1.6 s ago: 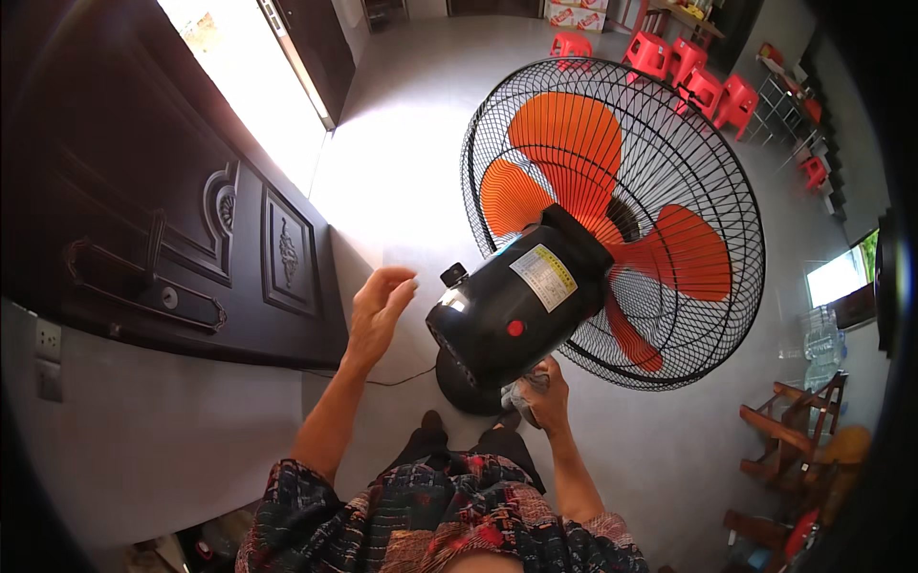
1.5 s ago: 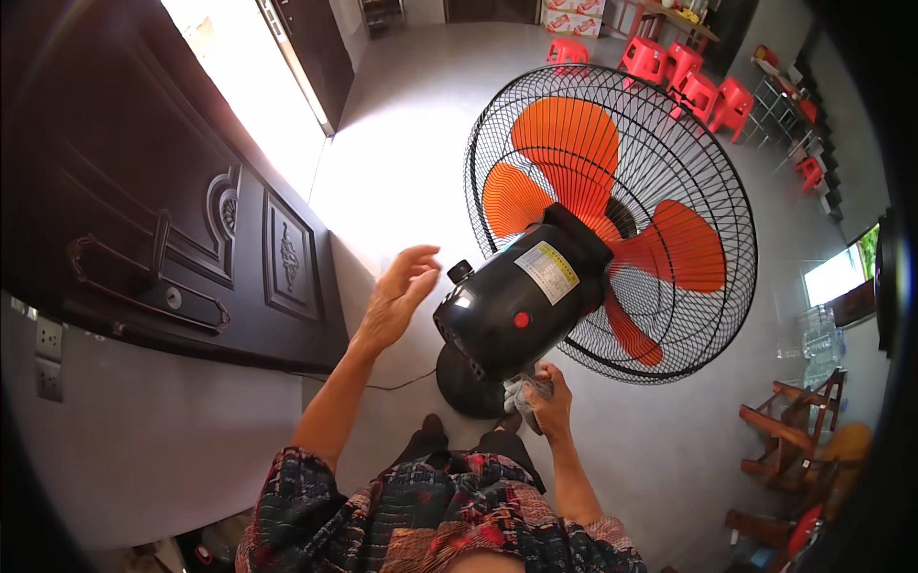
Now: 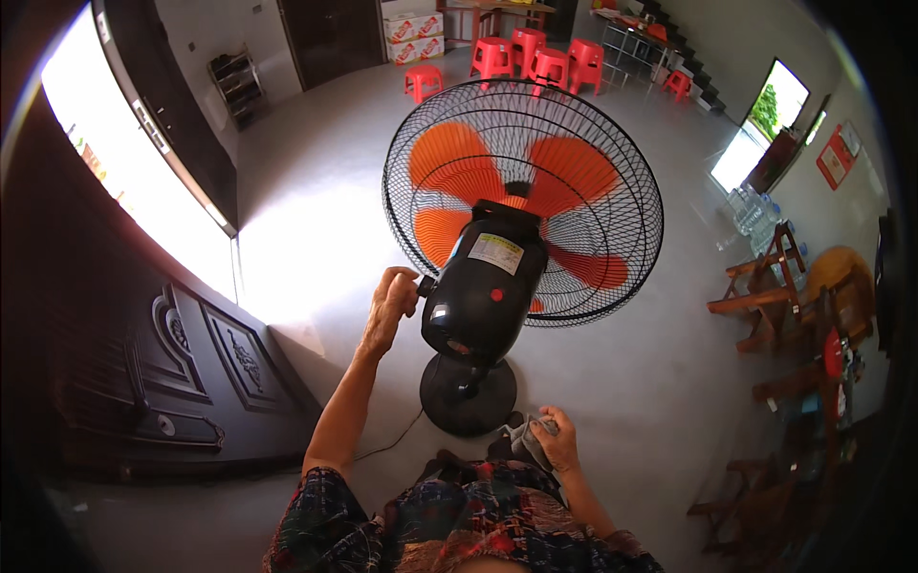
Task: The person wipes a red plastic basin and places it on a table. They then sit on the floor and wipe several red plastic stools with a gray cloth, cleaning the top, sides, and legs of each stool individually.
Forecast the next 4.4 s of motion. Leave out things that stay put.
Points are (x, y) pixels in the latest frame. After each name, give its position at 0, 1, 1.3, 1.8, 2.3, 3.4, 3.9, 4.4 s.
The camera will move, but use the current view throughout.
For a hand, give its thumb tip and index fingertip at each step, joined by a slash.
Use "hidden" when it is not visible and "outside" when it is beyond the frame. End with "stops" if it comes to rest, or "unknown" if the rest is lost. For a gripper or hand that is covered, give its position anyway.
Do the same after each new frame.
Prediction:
gray cloth: (532, 438) (664, 384) (693, 378) (705, 331) (744, 317) (805, 303) (812, 385) (813, 377)
left hand: (401, 273)/(417, 280) (633, 397)/(621, 394) (699, 380)/(696, 386) (706, 326)/(703, 324) (740, 296)/(735, 300) (806, 300)/(806, 304) (816, 319)/(810, 320) (825, 344)/(820, 346)
right hand: (532, 423)/(541, 410) (668, 378)/(671, 372) (690, 378)/(692, 363) (715, 329)/(712, 328) (757, 323)/(756, 326) (807, 302)/(814, 303) (816, 389)/(816, 391) (823, 374)/(821, 384)

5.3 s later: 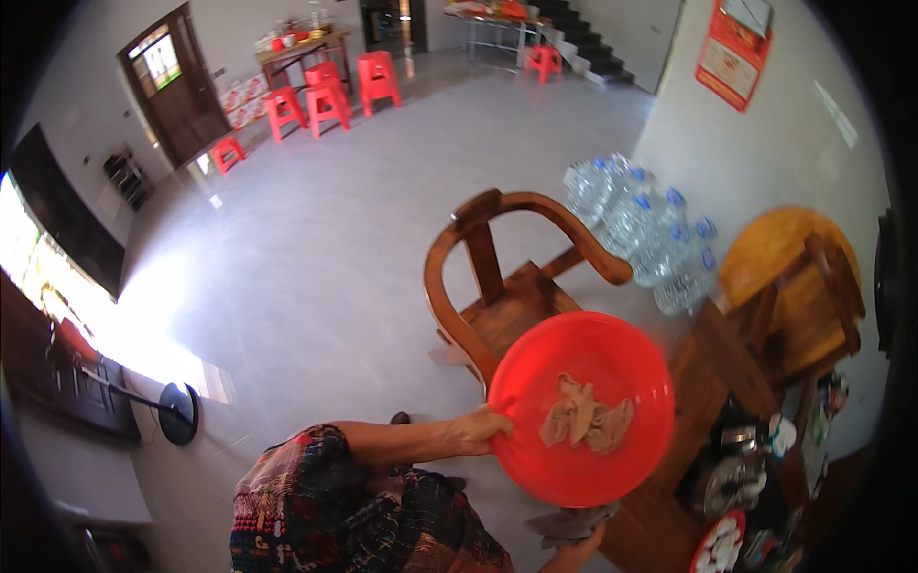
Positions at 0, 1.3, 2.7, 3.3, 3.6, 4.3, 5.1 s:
gray cloth: (571, 524) hidden (348, 114) (410, 113) (414, 81) (413, 51) hidden
red plastic basin with tan rag: (581, 408) (306, 165) (336, 72) (359, 59) (377, 47) (413, 25) (440, 14)
left hand: (513, 433)/(528, 404) (297, 212)/(301, 211) (326, 95)/(326, 97) (348, 78)/(349, 79) (366, 64)/(367, 65) (402, 37)/(403, 39) (432, 24)/(430, 24)
right hand: (594, 516)/(599, 502) (359, 184)/(351, 185) (358, 104)/(352, 106) (414, 109)/(414, 110) (421, 74)/(421, 75) (425, 43)/(422, 46) (448, 34)/(444, 36)

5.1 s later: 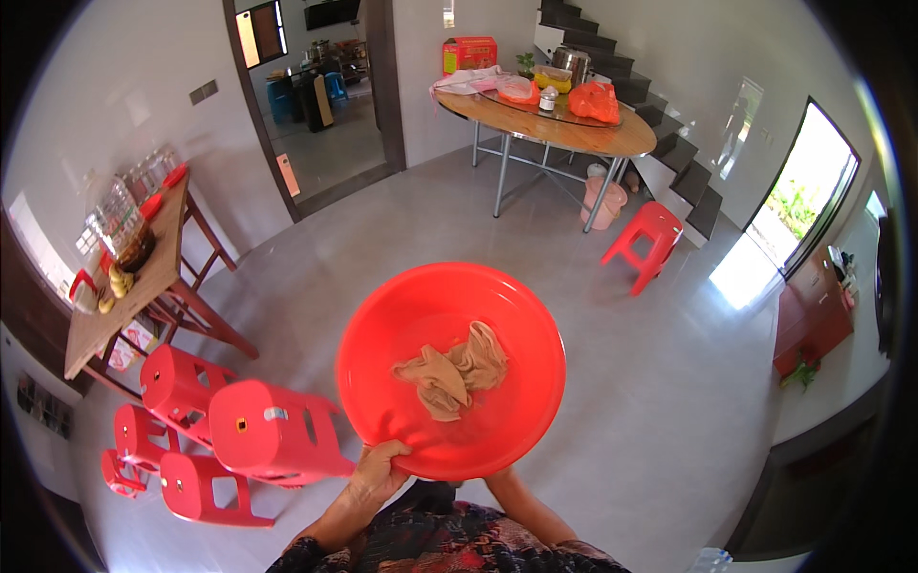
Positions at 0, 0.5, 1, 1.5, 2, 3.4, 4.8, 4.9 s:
gray cloth: hidden hidden (532, 256) (565, 203) (587, 164) (556, 141) (596, 162) (586, 162)
red plastic basin with tan rag: (450, 370) (492, 267) (515, 186) (511, 145) (499, 122) (507, 114) stops
left hand: (409, 448)/(402, 411) (462, 316)/(458, 298) (503, 218)/(494, 208) (501, 163)/(495, 159) (498, 134)/(492, 134) (507, 119)/(503, 125) (486, 236)/(486, 244) (485, 239)/(486, 247)
right hand: (486, 424)/(465, 413) (566, 294)/(552, 284) (538, 239)/(527, 238) (577, 196)/(570, 197) (590, 161)/(590, 158) (557, 147)/(553, 137) (598, 164)/(596, 160) (582, 166)/(583, 162)

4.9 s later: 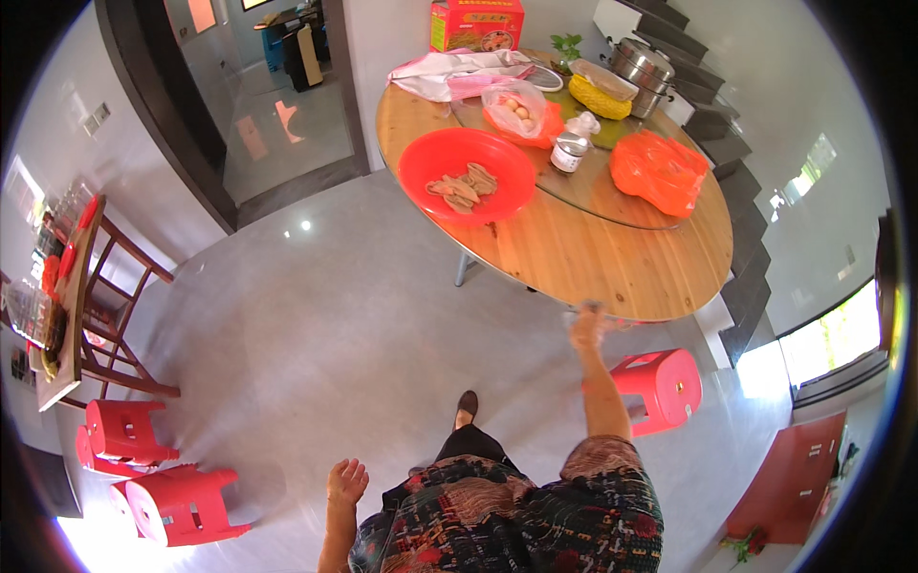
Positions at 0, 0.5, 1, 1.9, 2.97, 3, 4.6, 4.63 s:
gray cloth: (588, 315) (526, 315) (576, 333) (326, 396) (160, 524) (164, 527) (140, 531) (139, 535)
left hand: (344, 460)/(350, 459) (327, 500)/(332, 497) (355, 503)/(360, 499) (313, 547)/(314, 544) outside outside outside outside
right hand: (577, 322)/(582, 311) (529, 312)/(528, 300) (562, 287)/(567, 279) (316, 388)/(308, 388) (151, 515)/(150, 517) (155, 519)/(154, 521) (135, 528)/(133, 524) (133, 531)/(132, 527)

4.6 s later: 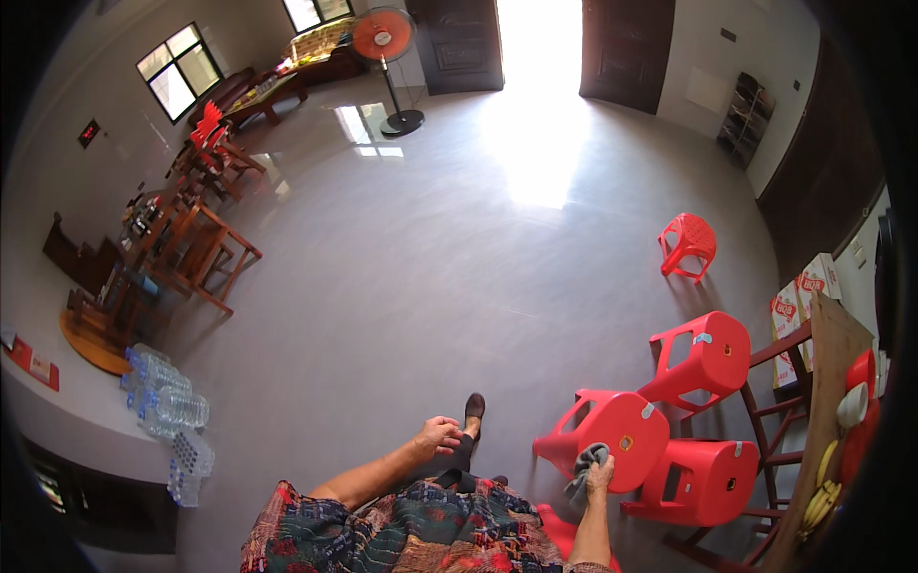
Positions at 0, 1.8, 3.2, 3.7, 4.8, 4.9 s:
gray cloth: (587, 470) (657, 215) (617, 243) (593, 258) (567, 240) (565, 240)
small red perforated stool: (687, 246) (687, 246) (684, 235) (642, 253) (564, 300) (562, 301)
left hand: (456, 425)/(457, 423) (660, 212)/(659, 213) (622, 244)/(615, 248) (590, 254)/(586, 259) (557, 244)/(559, 242) (556, 244)/(559, 242)
right hand: (597, 464)/(603, 456) (668, 210)/(666, 215) (684, 236)/(690, 254) (627, 261)/(644, 266) (551, 312)/(563, 308) (550, 313)/(561, 309)

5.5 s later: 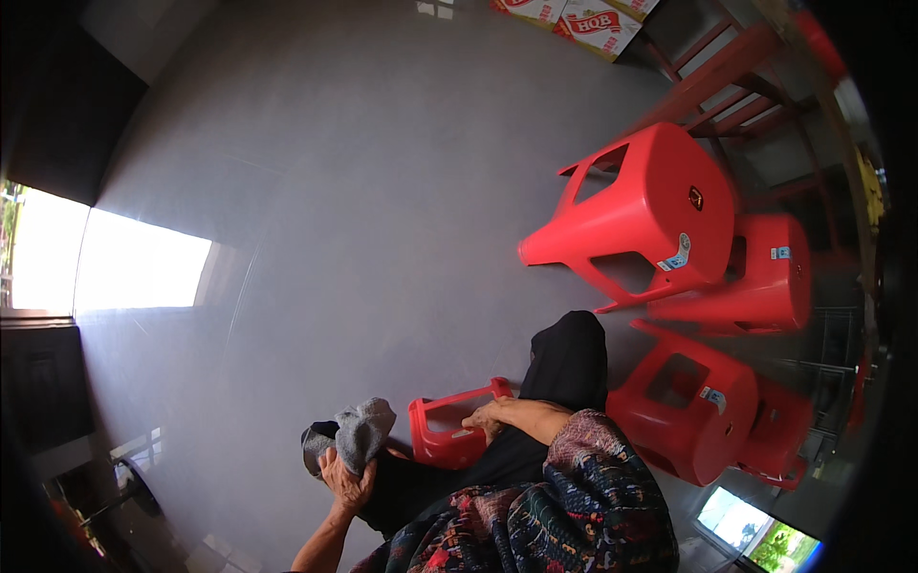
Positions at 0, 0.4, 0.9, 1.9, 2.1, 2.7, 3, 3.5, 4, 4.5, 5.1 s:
gray cloth: (357, 434) (358, 403) (538, 396) (675, 215) (670, 216) (552, 239) (424, 346) (488, 212) (441, 341) (389, 290) (386, 298)
tall red plastic stool: (641, 215) (641, 215) (641, 215) (633, 214) (628, 211) (520, 222) (486, 258) (459, 290) (464, 278) (465, 295) (466, 277)
left hand: (375, 462)/(358, 449) (369, 425)/(348, 408) (514, 396)/(554, 375) (426, 361)/(422, 354) (439, 360)/(437, 355) (456, 207)/(466, 220) (430, 308)/(417, 289) (375, 330)/(392, 340) (371, 323)/(387, 316) (374, 331)/(396, 338) (363, 326)/(387, 322)
right hand: (490, 450)/(470, 431) (456, 425)/(436, 404) (549, 357)/(546, 347) (670, 191)/(684, 197) (666, 192)/(677, 195) (543, 230)/(548, 206) (457, 354)/(440, 334) (471, 174)/(478, 158) (446, 350)/(433, 307) (340, 263)/(347, 247) (381, 303)/(361, 267)

